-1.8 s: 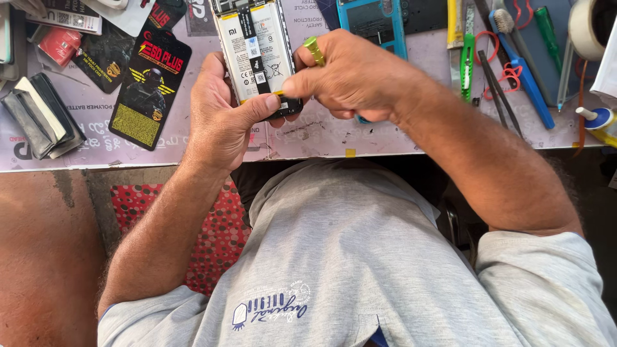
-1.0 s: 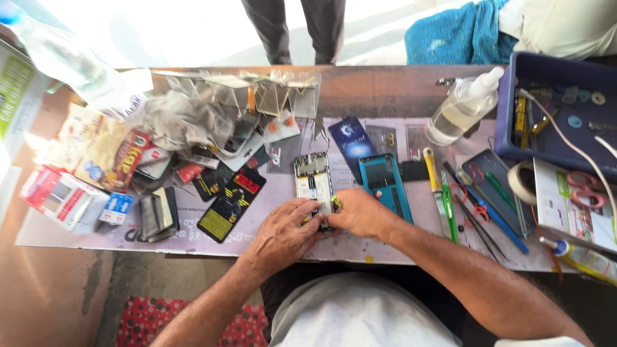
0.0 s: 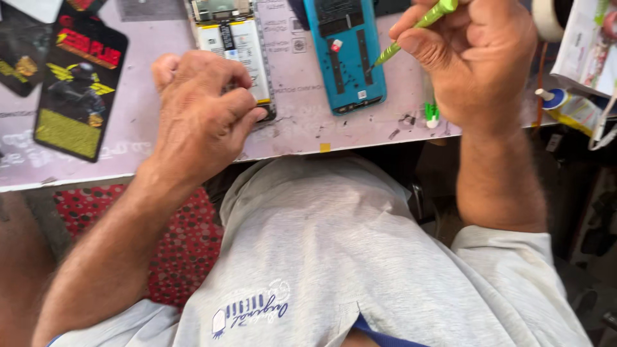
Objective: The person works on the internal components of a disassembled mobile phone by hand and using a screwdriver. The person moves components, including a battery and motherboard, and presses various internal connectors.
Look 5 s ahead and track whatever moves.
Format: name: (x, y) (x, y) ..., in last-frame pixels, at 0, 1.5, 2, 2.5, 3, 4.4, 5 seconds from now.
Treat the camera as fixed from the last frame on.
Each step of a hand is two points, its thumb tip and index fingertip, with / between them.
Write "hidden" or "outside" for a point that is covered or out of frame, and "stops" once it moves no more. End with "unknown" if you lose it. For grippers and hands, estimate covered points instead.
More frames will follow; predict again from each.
opened smartphone with exposed battery: (231, 50) (231, 50) (231, 50) (231, 50) (231, 50) (244, 78) (240, 82)
lime green precision screwdriver: (410, 35) (393, 62) (428, 28) (424, 63) (399, 80) (333, 113) (332, 114)
left hand: (264, 115)/(249, 114) (327, 102)/(321, 97) (326, 89)/(321, 87) (320, 98)/(308, 100) (319, 111)/(308, 113) (288, 118)/(265, 110) (287, 118)/(263, 109)
right hand: (405, 33)/(423, 8) (397, 66)/(453, 15) (421, 36)/outside (412, 76)/(511, 8) (390, 87)/(474, 30) (327, 123)/(339, 89) (326, 124)/(336, 90)

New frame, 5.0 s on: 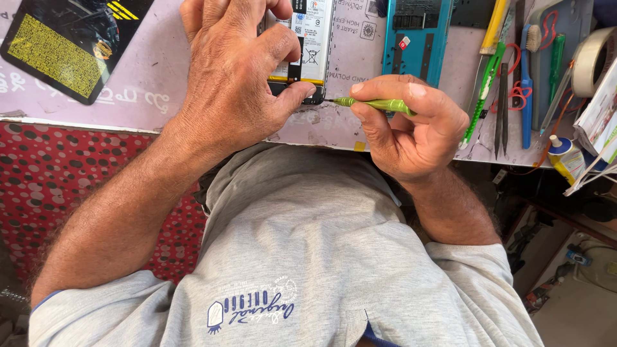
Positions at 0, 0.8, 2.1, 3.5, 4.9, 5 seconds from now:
opened smartphone with exposed battery: (297, 26) (302, 17) (308, 26) (308, 20) (313, 21) (319, 18)
lime green precision screwdriver: (380, 104) (385, 126) hidden (342, 107) hidden hidden
right hand: (359, 112)/(408, 79) (350, 128)/(348, 121) (349, 124)/(355, 113) (348, 120)/(354, 105) (347, 117)/(343, 110) (348, 116)/(346, 107)

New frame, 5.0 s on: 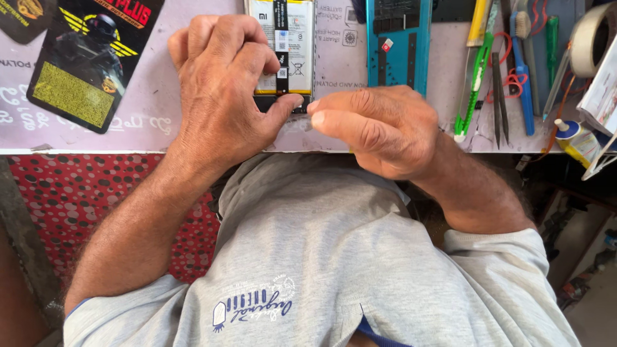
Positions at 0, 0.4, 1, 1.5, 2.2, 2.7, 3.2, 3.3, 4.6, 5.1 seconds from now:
opened smartphone with exposed battery: (281, 35) (280, 16) (273, 21) (279, 19) stops
lime green precision screwdriver: hidden hidden (408, 77) (478, 37) (456, 37) (448, 37) (449, 43) (448, 43) (446, 67) (451, 69)
left hand: (293, 104)/(270, 77) (289, 98)/(268, 74) (284, 100)/(262, 75) (268, 79)/(259, 67) (354, 98)/(362, 68) (354, 88)/(345, 90) (350, 83)/(339, 90) (350, 80)/(337, 89) (342, 76)/(331, 82) (330, 74)/(331, 42)
right hand: (329, 121)/(318, 114) (313, 139)/(309, 122) (388, 78)/(413, 48) (456, 34)/(500, 1) (456, 35)/outside (443, 35)/outside (442, 46)/outside (438, 49)/outside (432, 74)/(512, 18) (440, 74)/(524, 18)

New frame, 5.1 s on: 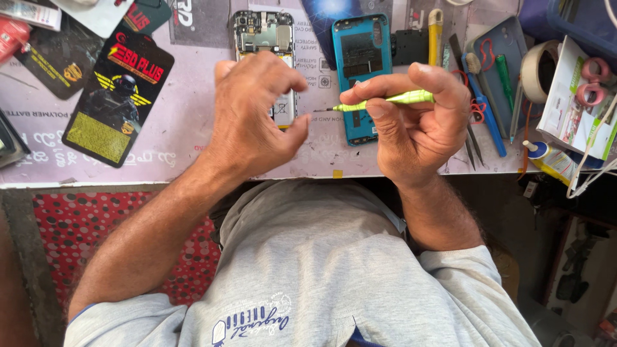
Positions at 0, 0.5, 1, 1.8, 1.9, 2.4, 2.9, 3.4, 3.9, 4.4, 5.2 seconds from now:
opened smartphone with exposed battery: (266, 66) (266, 66) (266, 66) (266, 66) (266, 66) (266, 66) (274, 102) stops
lime green precision screwdriver: (380, 102) (421, 107) (444, 114) (428, 110) (425, 108) (408, 108) (322, 142) (315, 140) (315, 141) (319, 124) (315, 132)
right hand: (376, 107)/(415, 65) (415, 108)/(471, 72) (431, 116)/(486, 84) (422, 110)/(472, 76) (423, 108)/(474, 74) (404, 108)/(444, 71) (313, 146)/(317, 123) (307, 143)/(309, 115) (306, 145)/(307, 118) (321, 131)/(335, 88) (314, 137)/(331, 97)

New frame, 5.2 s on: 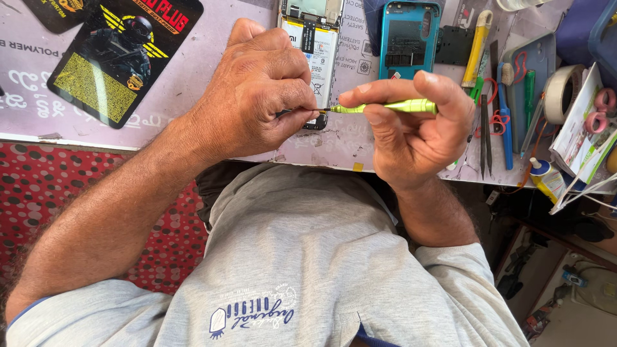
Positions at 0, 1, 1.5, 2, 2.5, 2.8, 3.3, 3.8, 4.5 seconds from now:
lime green precision screwdriver: (383, 107) (369, 111) (368, 108) (369, 109) (341, 122) (334, 123) (336, 119) hidden hidden
left hand: (313, 115)/(301, 112) (291, 115)/(288, 86) (291, 116)/(286, 86) (289, 115)/(290, 84) (288, 115)/(291, 86) (292, 122)/(294, 87) stops
right hand: (375, 111)/(423, 70) (358, 117)/(385, 84) (357, 114)/(385, 80) (356, 113)/(385, 81) (336, 134)/(357, 105) (340, 137)/(348, 122) (347, 132)/(348, 119) (340, 127)/(350, 99) (345, 122)/(348, 96)

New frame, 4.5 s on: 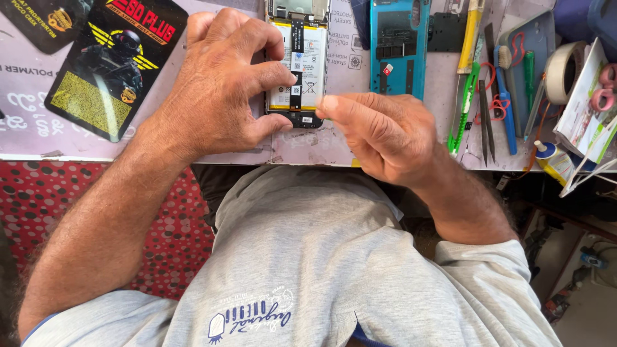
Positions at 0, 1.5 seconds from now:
right hand: (332, 124)/(329, 99) (324, 120)/(316, 110)

